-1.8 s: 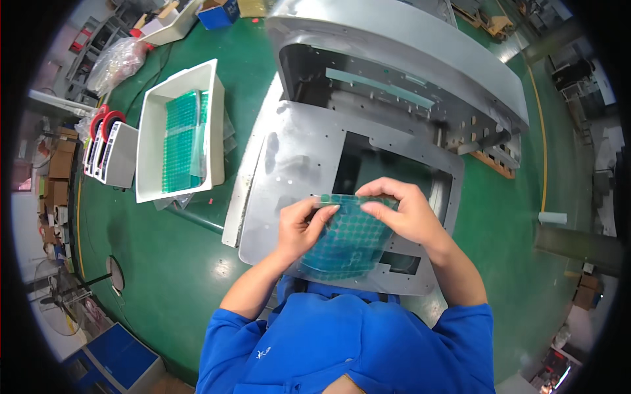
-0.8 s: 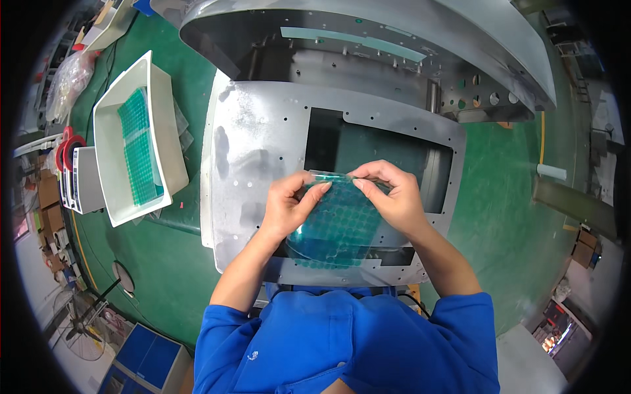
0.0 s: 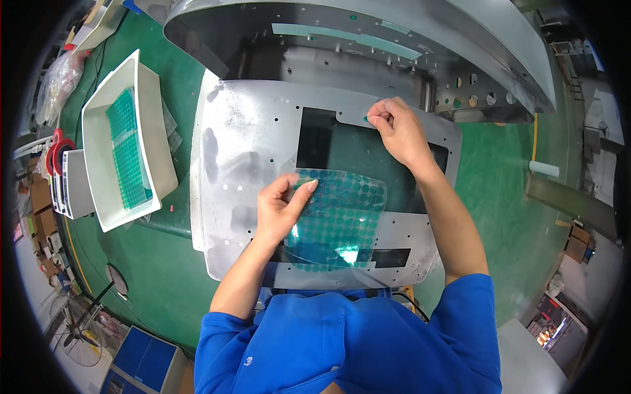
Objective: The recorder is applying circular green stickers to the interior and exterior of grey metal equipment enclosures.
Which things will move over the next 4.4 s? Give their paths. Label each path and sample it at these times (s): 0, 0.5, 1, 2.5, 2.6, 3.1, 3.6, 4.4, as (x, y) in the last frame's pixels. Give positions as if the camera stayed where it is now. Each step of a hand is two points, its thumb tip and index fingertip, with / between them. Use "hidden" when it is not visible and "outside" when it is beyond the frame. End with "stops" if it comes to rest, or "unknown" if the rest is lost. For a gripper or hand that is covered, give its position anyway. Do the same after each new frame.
clear sheet of green dot stickers: (335, 221) (335, 218) (335, 218) (385, 252) (381, 250) (378, 247) (379, 250) (313, 300)
round green sticker: hidden hidden hidden (444, 185) (439, 178) (433, 176) (433, 176) (445, 188)
left hand: (313, 185)/(310, 183) (313, 185)/(311, 184) (313, 183)/(311, 183) (381, 214)/(372, 216) (377, 212)/(369, 215) (373, 209)/(366, 210) (370, 213)/(361, 216) (301, 272)/(294, 272)
right hand: (373, 119)/(374, 118) (374, 117)/(374, 117) (373, 117)/(373, 117) (447, 191)/(448, 189) (446, 184)/(446, 181) (442, 180)/(442, 177) (439, 179)/(443, 176) (349, 275)/(352, 272)

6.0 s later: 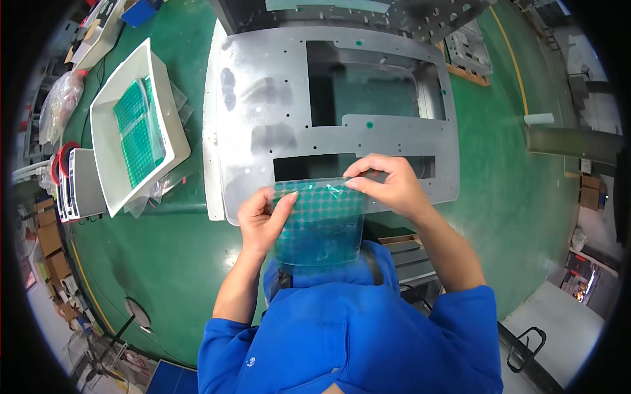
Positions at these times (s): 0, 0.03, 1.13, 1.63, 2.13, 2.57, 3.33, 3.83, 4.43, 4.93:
clear sheet of green dot stickers: (318, 222) (320, 222) (316, 223) (292, 208) (286, 166) (286, 164) (287, 165) (297, 220) (341, 249) (338, 248)
round green sticker: (347, 182) (348, 183) (360, 145) hidden hidden hidden hidden hidden (357, 141) (357, 141)
round green sticker: hidden hidden hidden (283, 163) (295, 85) (295, 87) (296, 86) (286, 80) stops
round green sticker: hidden hidden hidden hidden hidden hidden hidden (294, 181) (404, 185) (400, 179)
left hand: (291, 195)/(285, 202) (291, 196)/(285, 202) (291, 190)/(288, 190) (279, 181)/(278, 175) (262, 130)/(263, 130) (263, 132)/(264, 133) (263, 132)/(263, 133) (279, 193)/(275, 195) (331, 217)/(323, 221) (321, 214)/(318, 216)
right hand: (355, 182)/(352, 175) (355, 184)/(352, 177) (365, 146)/(368, 142) (290, 166)/(288, 159) (297, 85)/(299, 83) (303, 81)/(302, 82) (300, 84)/(303, 81) (304, 184)/(300, 172) (407, 186)/(408, 183) (405, 180)/(405, 180)

